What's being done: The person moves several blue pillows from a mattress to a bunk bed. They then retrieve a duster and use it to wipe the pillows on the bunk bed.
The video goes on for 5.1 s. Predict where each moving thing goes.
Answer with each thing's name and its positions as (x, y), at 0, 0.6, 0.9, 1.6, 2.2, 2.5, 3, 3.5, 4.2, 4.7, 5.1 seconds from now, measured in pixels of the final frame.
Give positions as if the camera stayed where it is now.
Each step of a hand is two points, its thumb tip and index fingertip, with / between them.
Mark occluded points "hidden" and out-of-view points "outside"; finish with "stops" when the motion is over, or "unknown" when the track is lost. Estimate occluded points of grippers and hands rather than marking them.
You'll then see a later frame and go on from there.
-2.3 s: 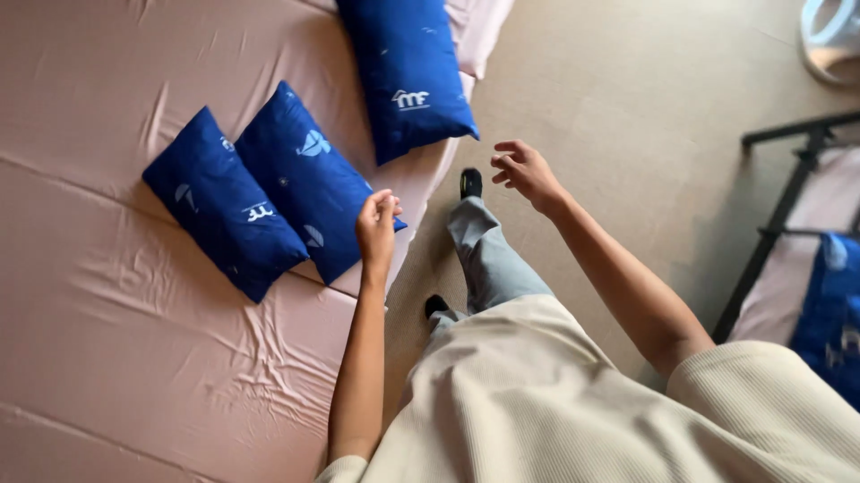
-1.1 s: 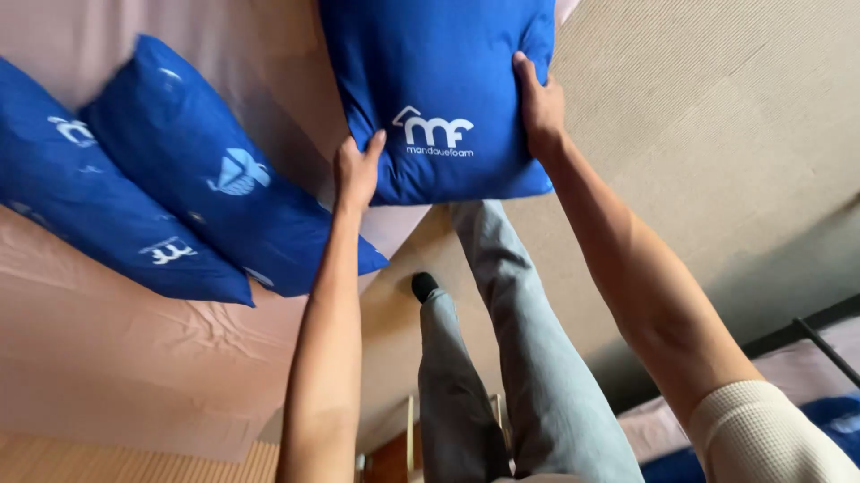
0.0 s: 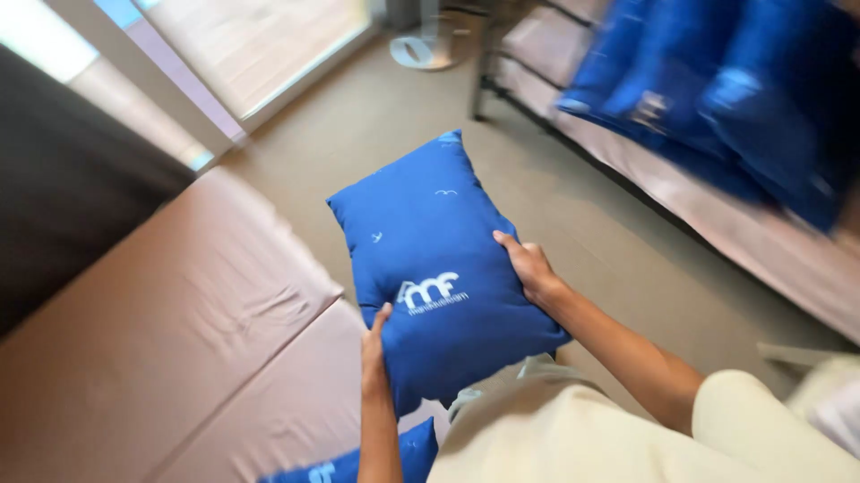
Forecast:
blue pillow with large white logo: (437, 268) (734, 214) (748, 128) (661, 10) (628, 27) (607, 37) stops
blue pillow with sailboat print: (370, 464) (370, 464) (370, 464) (370, 464) (370, 464) (370, 464) (370, 464) (370, 464) (370, 464) outside outside
left hand: (396, 307)/(396, 316) (702, 189)/(683, 199) (696, 132)/(677, 141) (604, 7)/(602, 4) (621, 62)/(602, 55) (595, 52)/(584, 54) (539, 210)/(528, 211) (532, 447)/(520, 447) outside outside outside
right hand: (499, 237)/(503, 259) (839, 229)/(811, 248) outside/(845, 156) (717, 9)/(725, 22) (648, 53)/(661, 49) (633, 45)/(633, 41) (561, 149)/(550, 150) (488, 300)/(480, 301) (388, 477)/(380, 445) outside/(368, 449) outside

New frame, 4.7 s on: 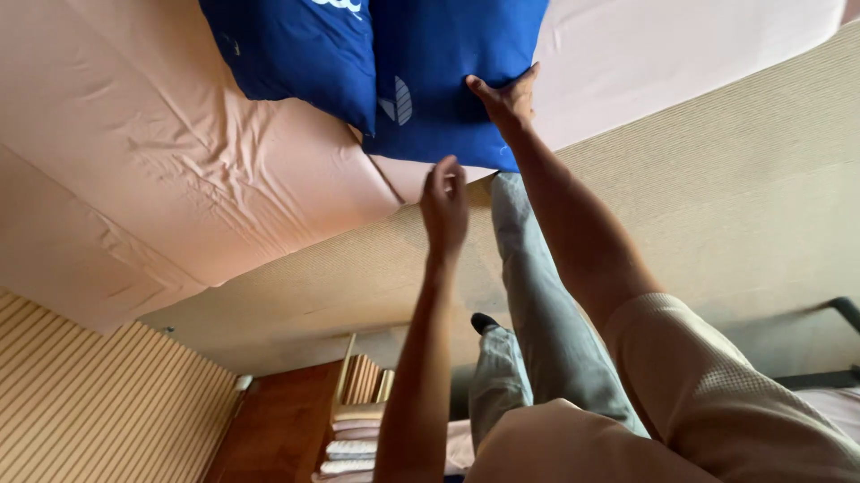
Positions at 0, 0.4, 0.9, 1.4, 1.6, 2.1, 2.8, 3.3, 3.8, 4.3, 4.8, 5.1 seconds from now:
blue pillow with sailboat print: (450, 60) (478, 36) (694, 386) outside outside outside outside outside outside stops
left hand: (458, 172)/(454, 161) (419, 198)/(399, 181) (544, 404)/(482, 317) outside outside outside outside outside outside outside outside outside
right hand: (473, 79)/(534, 63) (486, 84)/(507, 82) outside/(747, 481) outside outside outside outside outside outside outside outside outside

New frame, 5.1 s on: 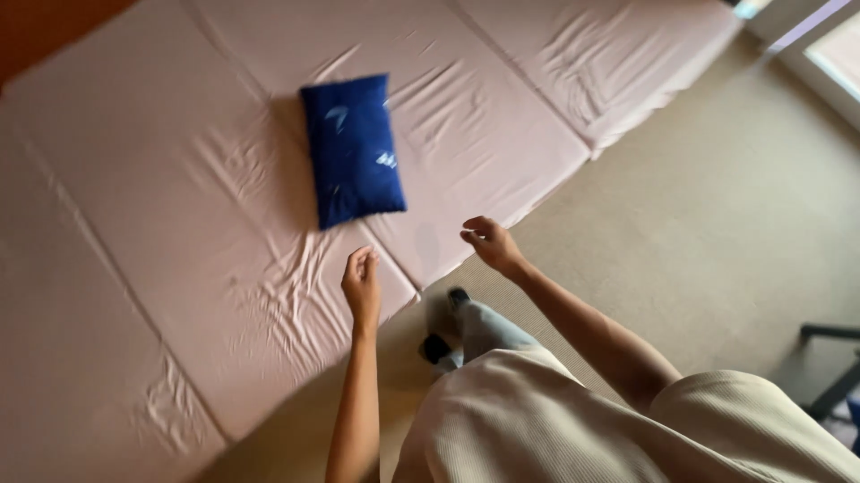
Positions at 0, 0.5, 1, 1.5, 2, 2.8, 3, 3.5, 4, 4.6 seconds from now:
blue pillow with anchor print: (352, 150) (352, 150) (362, 179) (334, 119) (426, 235) outside outside outside outside outside
left hand: (376, 255)/(372, 248) (353, 224)/(349, 223) (373, 221)/(371, 224) (304, 251)/(301, 254) (352, 234)/(369, 240) outside outside outside outside outside
right hand: (463, 236)/(464, 226) (399, 197)/(415, 190) (390, 189)/(406, 193) (367, 140)/(373, 147) (482, 240)/(487, 256) outside outside outside outside outside

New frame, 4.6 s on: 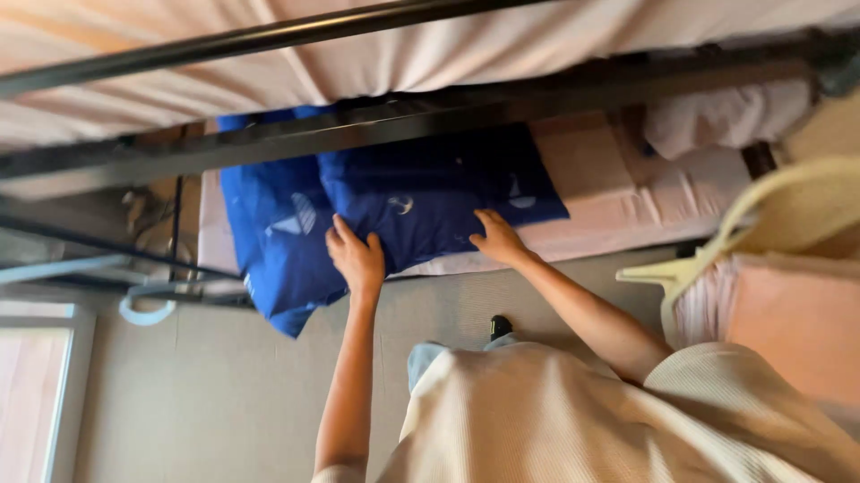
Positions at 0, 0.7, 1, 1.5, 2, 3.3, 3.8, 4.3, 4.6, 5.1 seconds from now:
blue pillow with anchor print: (410, 195) (489, 192) hidden hidden hidden hidden hidden hidden hidden hidden
left hand: (375, 236)/(340, 214) (638, 422)/(646, 418) outside outside outside outside outside outside outside outside
right hand: (473, 238)/(477, 212) outside outside outside outside outside outside outside outside outside

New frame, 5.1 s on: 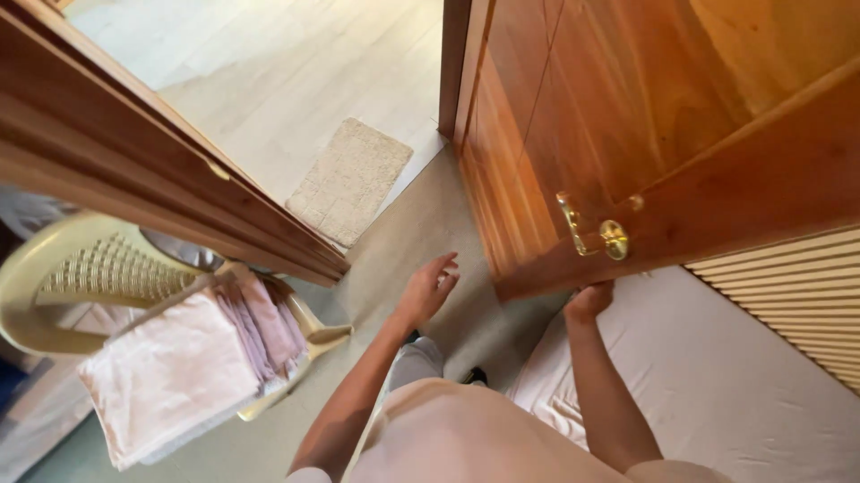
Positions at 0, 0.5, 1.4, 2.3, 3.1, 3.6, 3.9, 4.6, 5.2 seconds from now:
wooden door with brass handle: (632, 134) (626, 186) stops
left hand: (454, 280)/(454, 255) (344, 189)/(346, 180) outside outside outside outside outside outside outside
right hand: (599, 278)/(595, 273) (467, 203)/(460, 209) outside outside outside outside outside outside outside

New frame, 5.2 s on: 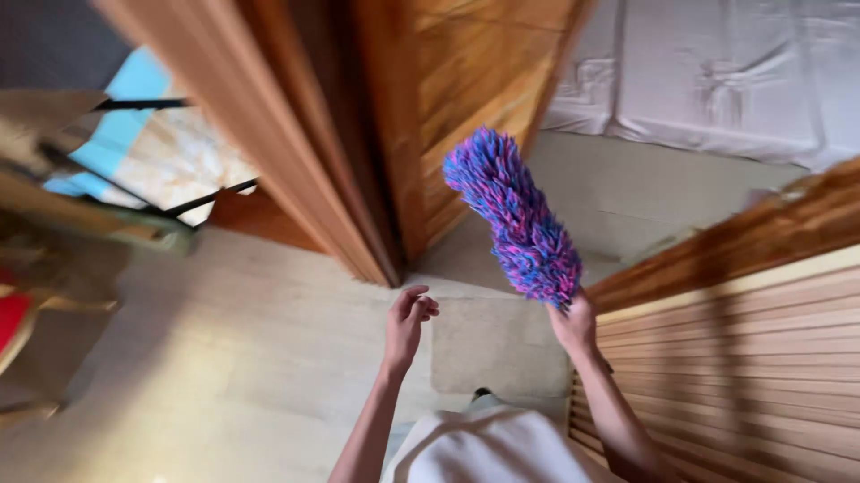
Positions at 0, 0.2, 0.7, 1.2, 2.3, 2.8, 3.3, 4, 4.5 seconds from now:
wooden door with brass handle: (477, 87) (477, 87) (477, 87) outside outside outside (638, 86) (612, 158) (607, 188)
purple and pink fluffy duster: (515, 219) (565, 162) (641, 45) outside outside outside (630, 108) (597, 189) (587, 196)
left hand: (421, 299)/(426, 290) (474, 243)/(480, 237) (574, 63)/(581, 57) outside outside outside (824, 19)/outside (855, 128)/outside (823, 161)/outside
right hand: (540, 299)/(546, 294) (578, 240)/(584, 238) (663, 96)/(654, 108) outside outside (664, 2)/outside (697, 105)/(697, 97) (711, 182)/(700, 184) (707, 189)/(697, 194)

